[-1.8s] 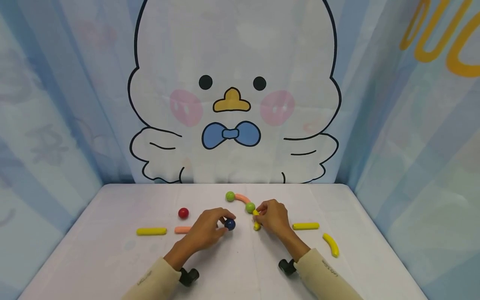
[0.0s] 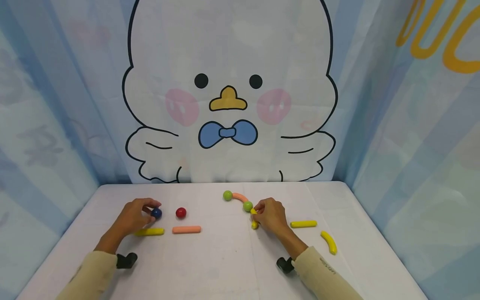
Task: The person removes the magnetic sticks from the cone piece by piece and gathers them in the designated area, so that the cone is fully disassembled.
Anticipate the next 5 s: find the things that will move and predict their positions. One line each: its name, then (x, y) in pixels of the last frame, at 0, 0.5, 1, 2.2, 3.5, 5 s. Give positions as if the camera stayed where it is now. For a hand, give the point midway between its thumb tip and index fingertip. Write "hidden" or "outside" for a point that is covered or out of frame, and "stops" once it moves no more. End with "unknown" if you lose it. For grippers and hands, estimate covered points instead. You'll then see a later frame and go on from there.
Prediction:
curved yellow magnetic stick: (254, 219) (255, 220) (255, 223) (266, 230) (312, 243) (312, 241)
green magnetic ball: (247, 207) (247, 207) (247, 207) (247, 214) (246, 215) (238, 219)
curved pink magnetic stick: (239, 197) (239, 197) (239, 197) hidden hidden (244, 210)
green magnetic ball: (227, 196) (227, 196) (227, 196) (227, 196) (227, 196) (240, 199)
left hand: (161, 212) (190, 204) (237, 211) (249, 213) (249, 213) (243, 220)
right hand: (254, 213) (254, 214) (254, 217) (262, 222) (310, 235) (249, 206)

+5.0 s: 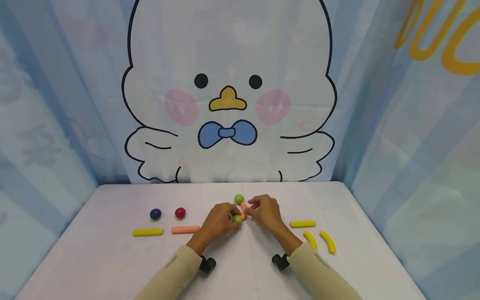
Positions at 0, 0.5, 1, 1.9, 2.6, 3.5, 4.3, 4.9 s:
green magnetic ball: (237, 219) (238, 221) (223, 217) (201, 210) stops
curved pink magnetic stick: (244, 210) (244, 212) (244, 213) (245, 214) (247, 219) (260, 231) (295, 240) (295, 241)
green magnetic ball: (239, 199) (238, 202) (238, 202) (238, 202) (238, 208) (240, 213) stops
left hand: (242, 220) (243, 222) (228, 216) (207, 210) (239, 208) (244, 211) stops
right hand: (248, 206) (245, 208) (245, 208) (245, 208) (248, 214) (258, 224) (294, 232) (295, 232)

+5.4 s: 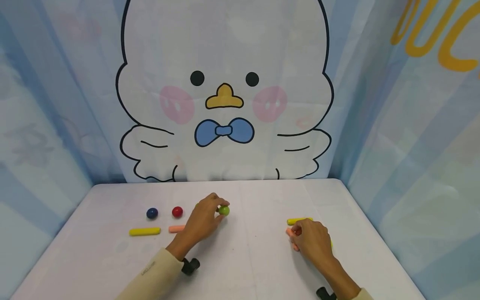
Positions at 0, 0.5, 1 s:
green magnetic ball: (224, 210) (188, 205) (144, 205)
left hand: (228, 211) (193, 205) (149, 205)

